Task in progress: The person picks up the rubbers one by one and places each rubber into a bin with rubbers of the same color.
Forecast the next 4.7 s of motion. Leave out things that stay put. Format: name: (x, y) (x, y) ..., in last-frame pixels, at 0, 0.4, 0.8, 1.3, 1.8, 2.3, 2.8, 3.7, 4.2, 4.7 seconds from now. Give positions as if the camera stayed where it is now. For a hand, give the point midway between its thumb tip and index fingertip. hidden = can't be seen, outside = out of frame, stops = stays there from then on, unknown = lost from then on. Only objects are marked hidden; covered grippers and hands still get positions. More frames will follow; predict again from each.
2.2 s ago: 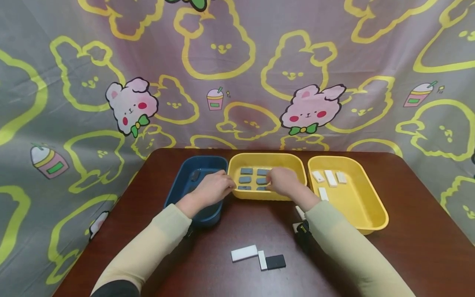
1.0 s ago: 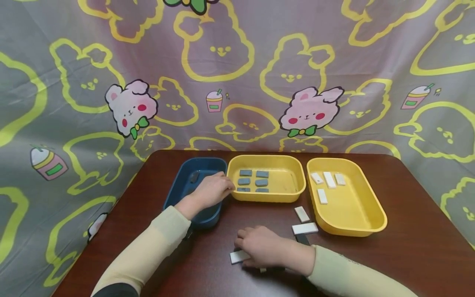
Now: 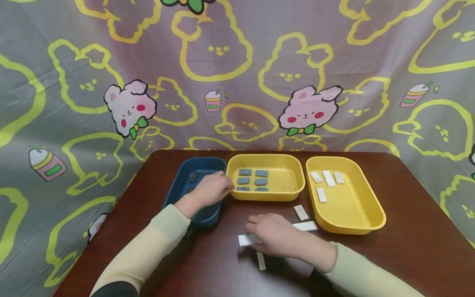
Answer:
long white rubber: (249, 239) (280, 212) (317, 185) (337, 185) (335, 195) stops
left hand: (233, 191) (233, 190) (232, 192) (262, 194) (303, 201) (311, 209) unknown
right hand: (250, 243) (281, 217) (319, 191) (335, 190) (337, 198) (337, 199) (350, 184) (373, 203) stops

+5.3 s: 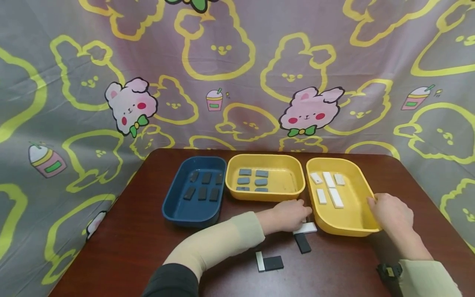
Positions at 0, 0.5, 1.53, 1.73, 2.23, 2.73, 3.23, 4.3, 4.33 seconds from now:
short off-white rubber: hidden (323, 200) (361, 203) (359, 204) (356, 206) (353, 204) stops
left hand: (306, 219) (325, 204) (360, 202) (358, 202) (356, 207) (357, 206) (342, 186) (300, 226) (300, 227)

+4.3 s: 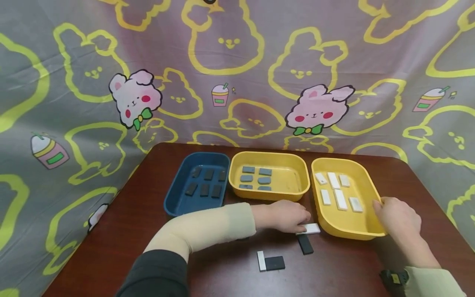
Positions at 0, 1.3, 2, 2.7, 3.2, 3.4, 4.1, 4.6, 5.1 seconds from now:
long white rubber: (310, 229) hidden (287, 224) (301, 216) (323, 202) (335, 199) (338, 216) (337, 222) (335, 222)
left hand: (304, 228) (295, 227) (288, 228) (305, 220) (328, 207) (340, 203) (340, 219) (335, 219) (335, 218)

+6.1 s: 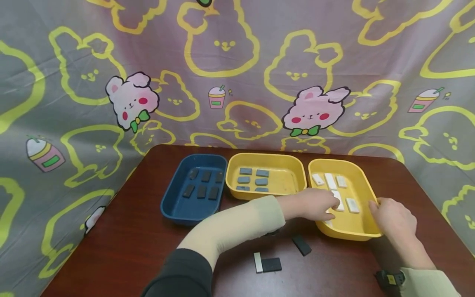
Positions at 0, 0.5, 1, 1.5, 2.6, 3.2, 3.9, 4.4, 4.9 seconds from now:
narrow white rubber: (258, 262) (258, 262) (258, 262) (258, 262) (258, 249) (306, 209) (343, 198) (345, 219) (344, 223)
left hand: (334, 216) (297, 220) (259, 220) (256, 255) (259, 254) (308, 211) (345, 201) (347, 222) (340, 223)

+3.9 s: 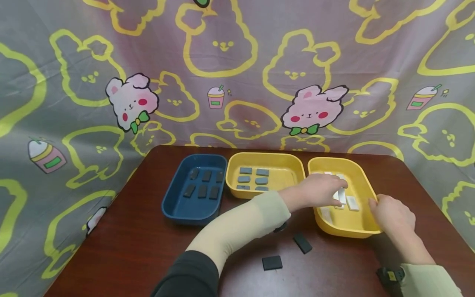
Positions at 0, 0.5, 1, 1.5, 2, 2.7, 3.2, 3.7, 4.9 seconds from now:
narrow white rubber: (342, 196) (345, 217) (343, 221) stops
left hand: (344, 199) (346, 220) (340, 221) (341, 221) (352, 220) (357, 214) (287, 207) (203, 171) (174, 180)
right hand: (377, 206) (376, 206) (376, 205) (376, 205) (376, 207) (377, 207) (376, 205) (365, 193) (268, 263)

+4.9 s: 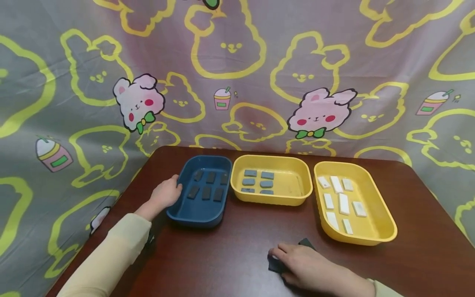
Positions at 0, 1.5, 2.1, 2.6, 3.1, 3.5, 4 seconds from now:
black rubber: (276, 264) hidden (191, 207) (186, 212) stops
right hand: (274, 268) (214, 213) (189, 208) (189, 216) (187, 214) (187, 216) (189, 213)

